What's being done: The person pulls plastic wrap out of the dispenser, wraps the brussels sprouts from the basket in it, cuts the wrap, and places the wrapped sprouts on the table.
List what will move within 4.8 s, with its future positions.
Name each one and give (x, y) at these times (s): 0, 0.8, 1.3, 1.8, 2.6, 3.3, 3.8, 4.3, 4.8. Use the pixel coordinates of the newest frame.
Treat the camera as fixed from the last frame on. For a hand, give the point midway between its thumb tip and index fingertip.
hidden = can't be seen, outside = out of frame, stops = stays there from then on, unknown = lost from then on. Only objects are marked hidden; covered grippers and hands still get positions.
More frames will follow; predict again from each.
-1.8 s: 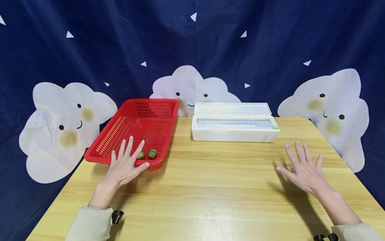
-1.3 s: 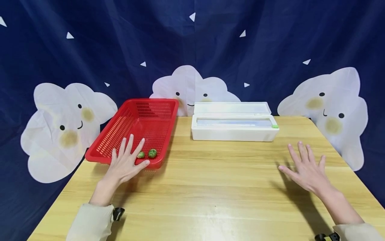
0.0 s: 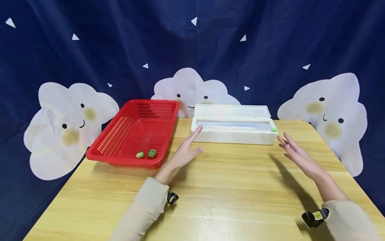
clear plastic wrap: (233, 126) (233, 126) (233, 126) (234, 126) (234, 124) (234, 121) (235, 117) (234, 111) (236, 105)
left hand: (200, 135) (201, 123) (202, 123) (204, 123) (204, 116) (203, 113) (201, 105) (202, 97) (199, 87)
right hand: (286, 139) (275, 126) (268, 128) (266, 127) (264, 126) (268, 119) (268, 111) (274, 102) (276, 92)

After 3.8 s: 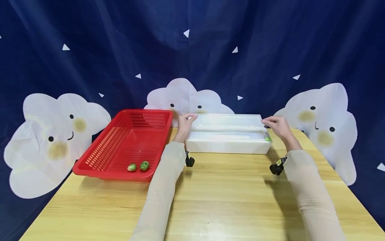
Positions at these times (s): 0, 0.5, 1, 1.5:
clear plastic wrap: (229, 127) (228, 121) (230, 115) (232, 110)
left hand: (195, 115) (196, 106) (193, 97) (192, 89)
right hand: (262, 121) (267, 112) (269, 102) (273, 94)

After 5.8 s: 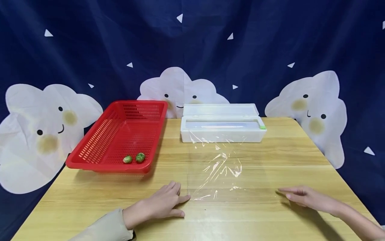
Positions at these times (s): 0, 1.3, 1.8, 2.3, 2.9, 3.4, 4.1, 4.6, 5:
light green brussels sprout: (128, 159) (128, 159) (128, 159) (128, 159) (128, 159) (127, 159) (128, 157) (129, 143) (138, 133)
left hand: (187, 208) (152, 191) (126, 153) (126, 154) (127, 158) (127, 159) (127, 159) (127, 144) (137, 134)
right hand: (278, 194) (267, 190) stops

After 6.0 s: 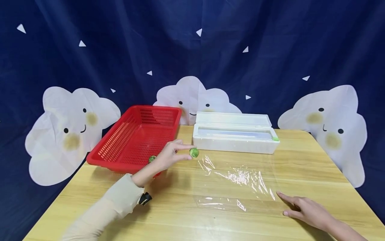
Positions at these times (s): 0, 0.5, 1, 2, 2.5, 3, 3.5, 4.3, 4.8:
clear plastic wrap: (235, 179) (235, 179) (235, 179) (235, 179) (238, 176) (238, 177) (237, 176) (237, 170) (237, 170)
light green brussels sprout: (194, 153) (214, 169) (232, 179) (239, 191) stops
left hand: (192, 153) (212, 171) (230, 182) (232, 188) (197, 203) (192, 206) (195, 205) (195, 189) (195, 188)
right hand: (278, 203) (278, 204) (279, 203) (279, 203) (281, 203) (287, 202) (282, 217) (280, 198) (280, 198)

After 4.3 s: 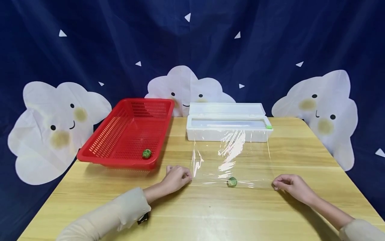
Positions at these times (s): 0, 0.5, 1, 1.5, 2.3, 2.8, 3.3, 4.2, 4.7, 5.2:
clear plastic wrap: (231, 159) (231, 159) (232, 160) (232, 159) (233, 159) (232, 158) (230, 156) (230, 152) (230, 151) (229, 149)
light green brussels sprout: (232, 181) (232, 181) (232, 181) (232, 181) (234, 179) (233, 176) (231, 174) (230, 169) (231, 168) (230, 164)
left hand: (190, 180) (190, 179) (189, 179) (193, 181) (232, 181) (231, 180) (229, 177) (225, 173) (228, 171) (228, 167)
right hand: (274, 185) (273, 185) (276, 182) (280, 173) (235, 181) (233, 179) (231, 176) (231, 171) (232, 171) (230, 166)

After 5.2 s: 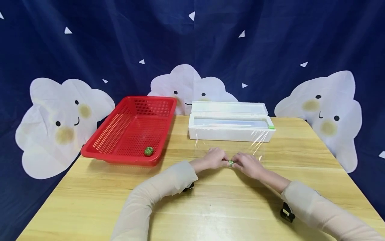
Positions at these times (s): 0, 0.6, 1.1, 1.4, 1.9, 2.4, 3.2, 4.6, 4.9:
clear plastic wrap: (231, 148) (230, 145) (229, 143) (229, 142) (229, 142) (230, 145) (248, 147) stops
light green brussels sprout: (231, 163) (231, 159) (230, 155) (229, 153) (229, 153) (229, 153) (229, 153) hidden hidden
left hand: (229, 166) (228, 165) (229, 158) (227, 155) (227, 154) (225, 152) (239, 143) (270, 127) (273, 127)
right hand: (232, 165) (231, 157) (232, 156) (230, 155) (230, 155) (230, 151) (269, 120) (267, 127) (267, 127)

